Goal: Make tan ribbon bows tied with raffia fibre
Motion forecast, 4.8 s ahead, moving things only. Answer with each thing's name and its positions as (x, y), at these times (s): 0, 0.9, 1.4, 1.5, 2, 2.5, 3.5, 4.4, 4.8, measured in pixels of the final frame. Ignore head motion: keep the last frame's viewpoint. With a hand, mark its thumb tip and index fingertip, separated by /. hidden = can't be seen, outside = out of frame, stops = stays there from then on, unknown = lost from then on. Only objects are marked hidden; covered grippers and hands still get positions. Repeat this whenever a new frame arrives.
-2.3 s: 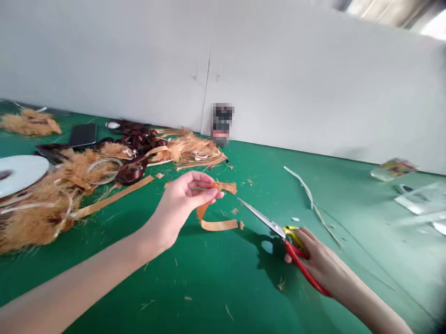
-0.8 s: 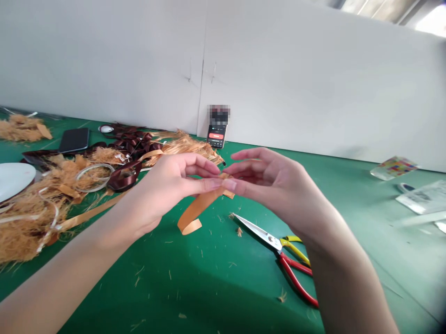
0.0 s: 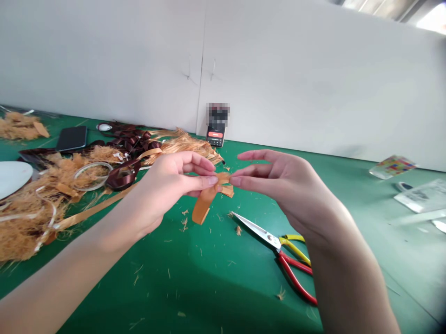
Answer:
short tan ribbon strip: (206, 199) (207, 203) (209, 206) (209, 205) (209, 205) (208, 206) (208, 188) (217, 187) (216, 188)
left hand: (221, 178)/(212, 172) (229, 188)/(220, 170) (232, 186)/(217, 172) (232, 186)/(217, 171) (229, 184)/(219, 172) (232, 186)/(222, 172) (236, 187)/(224, 182) (225, 179)/(218, 179) (227, 178)/(221, 177)
right hand: (232, 174)/(238, 160) (226, 185)/(228, 168) (247, 167)/(251, 159) (246, 166)/(250, 157) (256, 152)/(267, 151) (249, 153)/(260, 153) (248, 157)/(260, 157) (236, 203)/(239, 219) (258, 164)/(256, 178)

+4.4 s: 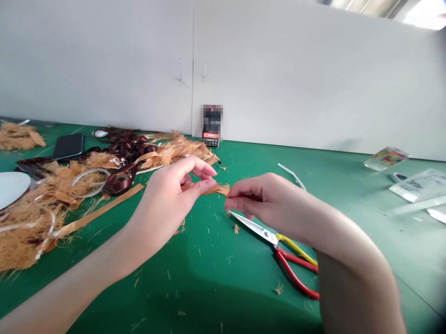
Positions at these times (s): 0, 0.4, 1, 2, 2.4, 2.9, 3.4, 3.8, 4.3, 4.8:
short tan ribbon strip: (208, 188) (208, 189) (197, 227) (187, 238) (183, 226) (192, 232) (196, 233) (197, 238) (194, 231) (191, 234)
left hand: (216, 180)/(210, 181) (218, 179)/(212, 178) (207, 206)/(213, 210) (210, 201)/(209, 200) (202, 195)/(204, 195) (210, 200)/(213, 199) (212, 204)/(213, 204) (213, 210)/(216, 209) (202, 202)/(201, 200) (205, 203)/(200, 206)
right hand: (228, 202)/(231, 218) (244, 165)/(243, 178) (255, 204)/(251, 207) (258, 181)/(257, 213) (259, 174)/(234, 203) (240, 196)/(229, 178) (229, 195)/(226, 194) (246, 183)/(243, 194) (279, 169)/(273, 183) (232, 211)/(231, 228)

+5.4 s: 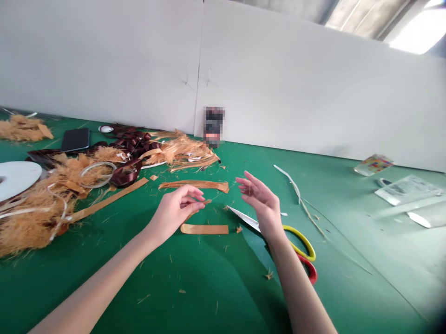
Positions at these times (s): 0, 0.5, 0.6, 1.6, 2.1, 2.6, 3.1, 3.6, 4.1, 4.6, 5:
short tan ribbon strip: (187, 227) (186, 226) (182, 223) (186, 231) (187, 235) (182, 237) (181, 242) (179, 240) (169, 237) (174, 243) (175, 236)
left hand: (205, 204)/(201, 198) (201, 200)/(200, 196) (197, 195)/(194, 192) (209, 212)/(205, 199) (208, 204)/(207, 198) (208, 209)/(207, 206) (211, 217)/(209, 208) (206, 212)/(205, 203) (197, 208)/(195, 202) (199, 206)/(198, 198) (196, 197)/(194, 190)
right hand: (245, 195)/(245, 173) (259, 197)/(251, 192) (275, 195)/(268, 193) (216, 207)/(215, 215) (199, 228)/(200, 211) (230, 201)/(229, 210) (260, 183)/(261, 192) (220, 216)/(221, 198) (260, 175)/(248, 173) (268, 169)/(251, 197) (242, 175)/(219, 219)

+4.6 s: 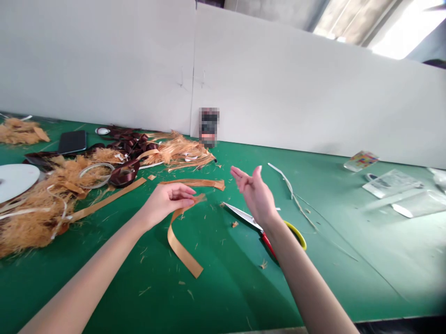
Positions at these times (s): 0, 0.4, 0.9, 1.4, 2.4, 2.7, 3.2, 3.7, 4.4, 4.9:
short tan ribbon strip: (172, 237) (173, 230) (174, 226) (178, 220) (175, 194) (172, 193) (168, 193) (168, 194) (168, 197) (169, 200)
left hand: (196, 202)/(195, 195) (193, 193)/(190, 187) (199, 191)/(197, 186) (202, 184)/(200, 179) (203, 165)/(200, 158) (203, 168)/(202, 162) (202, 177)/(203, 173) (201, 177)/(202, 174) (201, 174)/(203, 172) (204, 174)/(205, 172)
right hand: (259, 165)/(244, 192) (236, 172)/(214, 213) (219, 189)/(215, 181) (216, 188)/(213, 170) (204, 191)/(207, 186) (228, 173)/(227, 144) (221, 189)/(226, 147) (225, 190)/(211, 157) (222, 189)/(216, 152) (224, 187)/(216, 152)

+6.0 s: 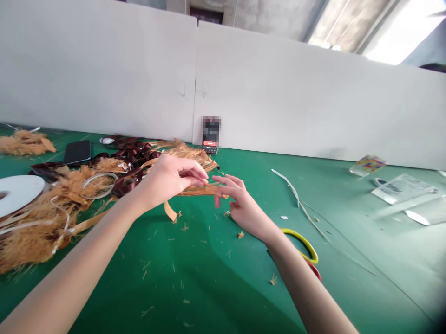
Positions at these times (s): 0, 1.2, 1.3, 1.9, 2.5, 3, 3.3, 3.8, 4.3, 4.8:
left hand: (204, 181)/(205, 181) (201, 182)/(202, 181) (202, 186)/(204, 186) (203, 191)/(205, 188) (199, 186)/(201, 184) (207, 190)/(207, 189) (207, 190)/(207, 188) (205, 186)/(205, 191) (205, 192)/(209, 191) (196, 187)/(201, 187)
right hand: (233, 211)/(213, 208) (229, 217)/(204, 217) (227, 211)/(211, 193) (226, 201)/(218, 174) (228, 197)/(223, 159) (227, 199)/(224, 159) (230, 195)/(224, 181) (222, 212)/(211, 194) (226, 190)/(235, 154) (277, 160)/(250, 170)

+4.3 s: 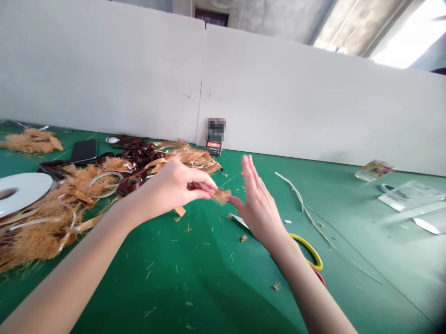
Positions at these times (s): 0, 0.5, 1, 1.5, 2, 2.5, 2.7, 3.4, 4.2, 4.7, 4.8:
short tan ribbon strip: (179, 210) (171, 213) (187, 196) (202, 204) (196, 193) (173, 195) (186, 198) (180, 201) (188, 205) (189, 207) (189, 209)
left hand: (211, 195)/(215, 193) (202, 189)/(206, 189) (201, 191)/(208, 193) (200, 202)/(209, 203) (198, 190)/(202, 190) (203, 189)/(205, 177) (202, 201)/(206, 187) (200, 195)/(204, 191) (199, 203)/(206, 200) (202, 206)/(210, 205) (204, 208)/(214, 207)
right hand: (231, 192)/(241, 157) (284, 164)/(257, 174) (259, 183)/(236, 199) (236, 181)/(235, 203) (251, 169)/(228, 205) (230, 198)/(238, 214) (253, 173)/(251, 196) (237, 190)/(217, 223) (272, 161)/(248, 190) (252, 179)/(247, 150) (233, 194)/(237, 160)

